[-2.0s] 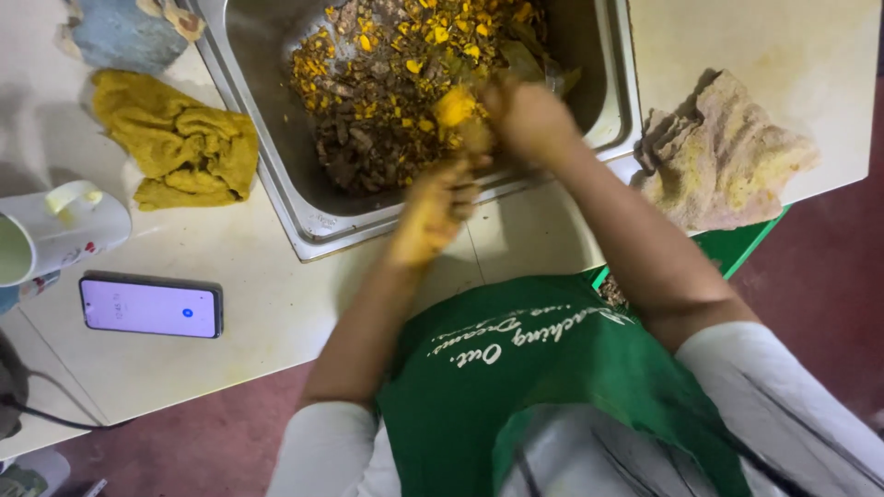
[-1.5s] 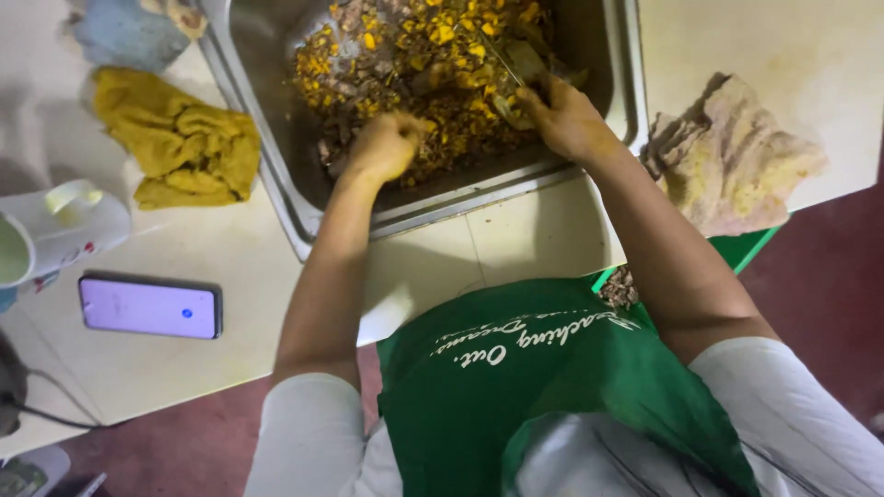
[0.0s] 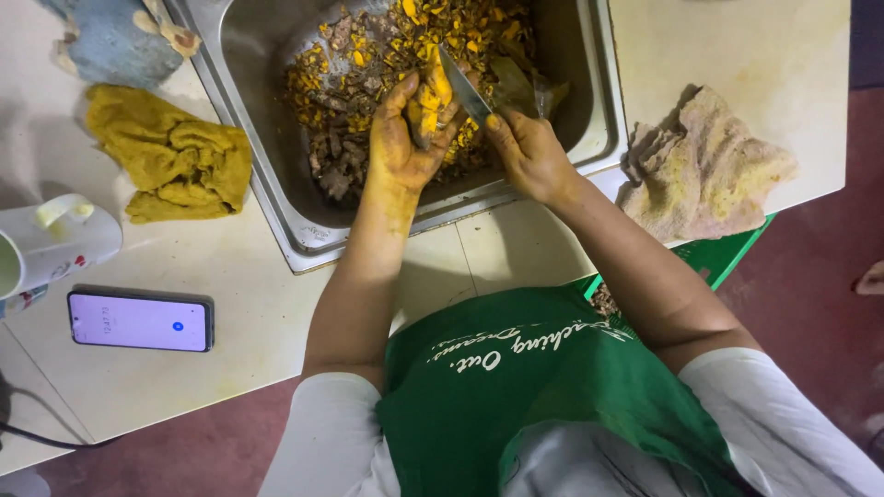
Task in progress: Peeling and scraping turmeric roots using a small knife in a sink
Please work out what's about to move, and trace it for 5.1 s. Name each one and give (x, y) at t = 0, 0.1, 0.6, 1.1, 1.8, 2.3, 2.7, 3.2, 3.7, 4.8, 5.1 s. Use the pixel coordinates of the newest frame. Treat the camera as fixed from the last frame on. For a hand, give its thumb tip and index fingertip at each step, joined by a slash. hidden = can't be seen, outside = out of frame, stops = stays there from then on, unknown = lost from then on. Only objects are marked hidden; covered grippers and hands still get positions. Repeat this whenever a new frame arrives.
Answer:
small knife: (478, 108) (472, 111) (443, 141) (488, 90) (493, 105) (462, 169) (476, 175) (493, 184) (509, 160) (507, 108) (493, 179)
turmeric root: (432, 104) (436, 103) (443, 82) (425, 66) (452, 174) (435, 174) (477, 191) (446, 177) (489, 191) (451, 177) (453, 163)
left hand: (418, 78)/(444, 67) (424, 78)/(455, 67) (421, 72)/(462, 60) (423, 87)/(387, 26) (441, 142)/(478, 127) (425, 152)/(435, 157) (455, 175)/(475, 175) (415, 153)/(434, 167) (481, 182)/(486, 197) (434, 169)/(431, 181) (432, 150)/(445, 163)
right hand: (488, 123)/(497, 147) (485, 126)/(496, 150) (466, 149)/(463, 183) (464, 134)/(473, 110) (491, 147)/(485, 131) (477, 194)/(479, 179) (498, 100)/(505, 122) (519, 204)/(524, 189) (533, 178)/(539, 172) (519, 117)/(527, 144) (514, 190)/(526, 178)

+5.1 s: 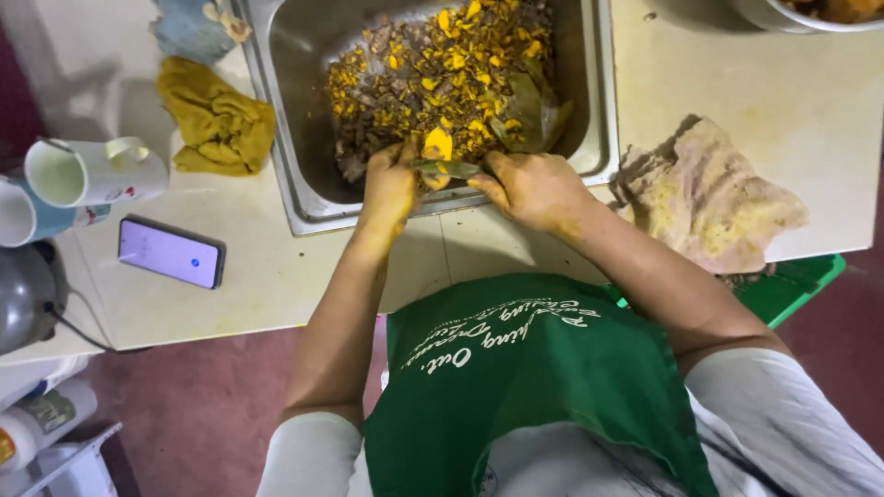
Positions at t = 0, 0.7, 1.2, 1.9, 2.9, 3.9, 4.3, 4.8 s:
small knife: (460, 170) (449, 155) (442, 146) (496, 105) hidden (444, 165) (438, 162) (429, 159)
turmeric root: (437, 155) (422, 151) (425, 158) (419, 137) (417, 149) (428, 153) (454, 178) (423, 141)
left hand: (416, 139)/(430, 154) (406, 144)/(413, 166) (406, 139)/(417, 167) (399, 116)/(417, 139) (400, 126)/(431, 146) (417, 146)/(437, 167) (439, 159)/(457, 165) (415, 148)/(436, 172)
right hand: (474, 181)/(495, 175) (492, 138)/(513, 162) (454, 153)/(480, 170) (503, 103)/(520, 118) (481, 133)/(499, 163) (457, 169)/(478, 175) (475, 118)/(494, 147) (447, 169)/(461, 179)

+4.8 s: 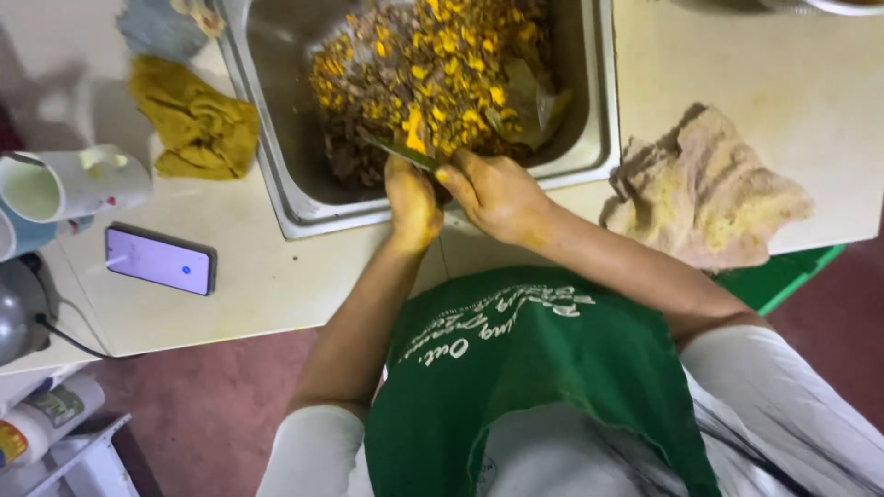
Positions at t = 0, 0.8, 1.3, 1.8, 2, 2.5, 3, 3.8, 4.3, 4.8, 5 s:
small knife: (423, 160) (412, 164) (405, 167) (431, 162) (441, 161) (441, 187) (458, 138) (443, 160) (444, 171) (459, 178) (453, 183)
turmeric root: (416, 138) (398, 150) (428, 156) (408, 157) (412, 162) (432, 169) (424, 177) (432, 153) (437, 155) (443, 139) (447, 144)
left hand: (407, 145)/(431, 171) (384, 158)/(403, 158) (399, 152)/(414, 156) (382, 137)/(420, 169) (374, 119)/(428, 157) (406, 140)/(438, 169) (413, 155)/(433, 171) (408, 144)/(448, 164) (388, 141)/(449, 138) (464, 150)/(457, 154) (457, 149)/(453, 152)
right hand: (442, 172)/(456, 179) (479, 114)/(500, 153) (425, 171)/(465, 185) (501, 122)/(519, 151) (458, 171)/(477, 181) (448, 203)/(471, 176) (481, 145)/(513, 151) (463, 155)/(481, 206) (461, 171)/(481, 211) (466, 184)/(484, 217) (461, 183)/(479, 214)

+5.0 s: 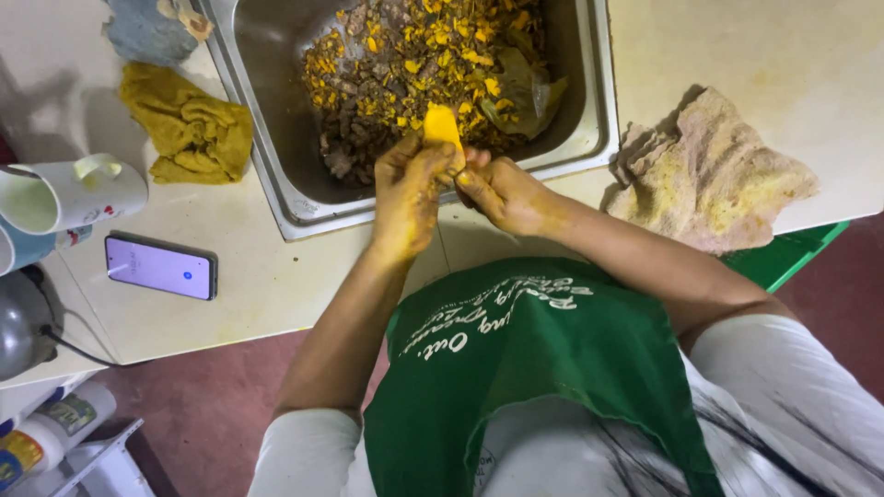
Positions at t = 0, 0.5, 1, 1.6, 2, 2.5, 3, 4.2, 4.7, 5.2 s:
small knife: (450, 177) (449, 158) (477, 92) (460, 128) (500, 166) (506, 170) (499, 141) (465, 160) (460, 142) (457, 144)
turmeric root: (442, 137) (431, 117) (403, 95) (405, 128) (427, 131) (447, 142) (454, 155) (441, 115) (430, 102) (433, 107)
left hand: (453, 142)/(449, 145) (405, 126)/(417, 69) (384, 84)/(403, 67) (359, 85)/(406, 89) (410, 90)/(448, 95) (439, 103)/(477, 125) (434, 103)/(480, 125) (372, 85)/(436, 87) (351, 89)/(376, 58) (357, 90)/(427, 75)
right hand: (458, 176)/(477, 206) (467, 141)/(480, 199) (452, 133)/(462, 114) (477, 151)/(485, 142) (512, 187)/(543, 157) (521, 192)/(544, 165) (519, 160)/(538, 134) (478, 179)/(497, 166) (480, 161)/(498, 149) (469, 161)/(490, 146)

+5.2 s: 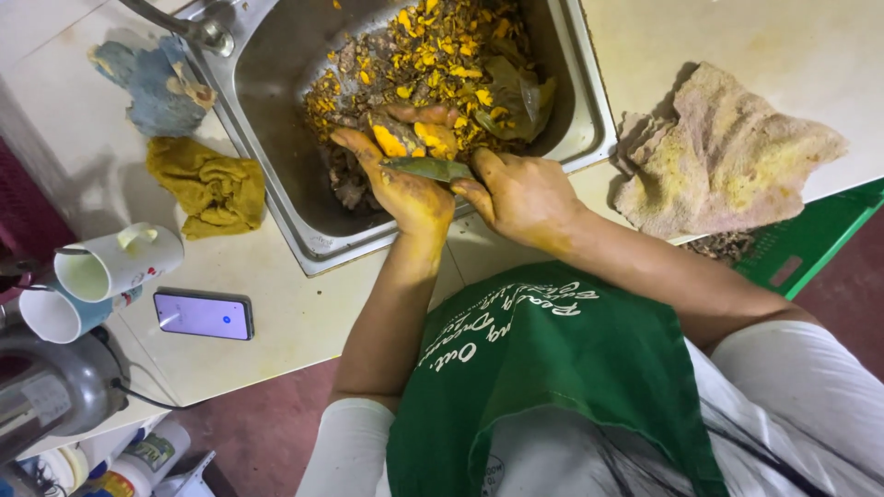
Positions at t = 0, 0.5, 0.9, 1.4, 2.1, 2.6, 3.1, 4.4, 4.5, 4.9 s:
small knife: (445, 170) (444, 135) (453, 159) (454, 174) (472, 158) (473, 166) (455, 135) (465, 148) (463, 140) (456, 143)
turmeric root: (413, 141) (426, 141) (424, 149) (445, 152) (457, 174) (447, 161) (453, 166) (448, 158) (449, 156) (441, 153)
left hand: (339, 139)/(403, 113) (359, 119)/(430, 79) (393, 109)/(434, 97) (433, 128)/(464, 99) (435, 129)/(468, 110) (426, 130)/(463, 108) (418, 127)/(440, 113) (473, 169)/(452, 113) (470, 160)/(448, 112) (459, 163)/(438, 108)
right hand: (457, 185)/(478, 165) (462, 152)/(487, 150) (472, 176)/(502, 161) (482, 188)/(501, 178) (484, 179)/(507, 156) (490, 182)/(511, 166) (466, 152)/(493, 154) (476, 163)/(495, 156) (473, 156)/(490, 155) (466, 154)/(478, 168)

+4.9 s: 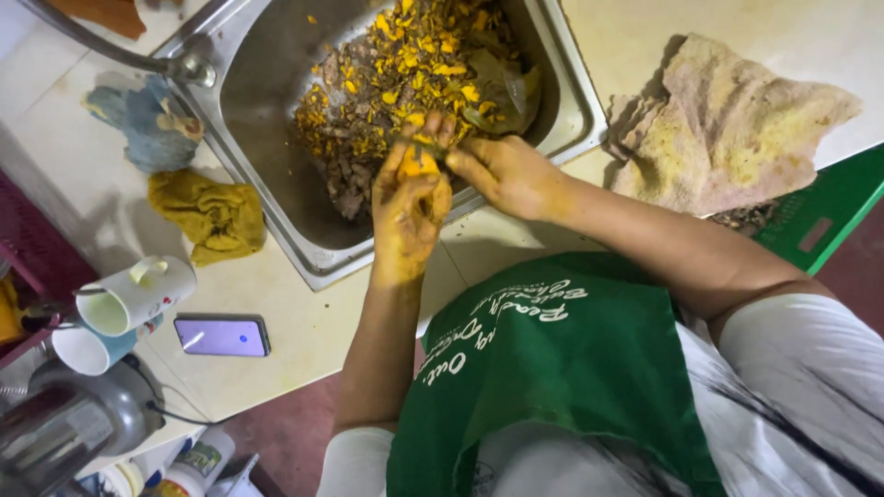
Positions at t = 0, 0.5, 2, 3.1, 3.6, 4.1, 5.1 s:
small knife: (438, 149) (432, 115) (446, 179) (418, 169) (422, 183) (444, 131) (447, 200)
turmeric root: (421, 163) (430, 150) (415, 171) (401, 188) (397, 191) (417, 173) (421, 191)
left hand: (441, 172)/(413, 118) (447, 171)/(414, 122) (391, 151)/(408, 145) (380, 155)/(403, 168) (376, 165)/(396, 167) (382, 164)/(405, 161) (328, 177)/(430, 148)
right hand: (447, 160)/(464, 171) (450, 136)/(461, 161) (456, 194)/(479, 174) (431, 171)/(458, 165) (435, 186)/(449, 164) (465, 138)/(483, 158) (461, 209)/(486, 199)

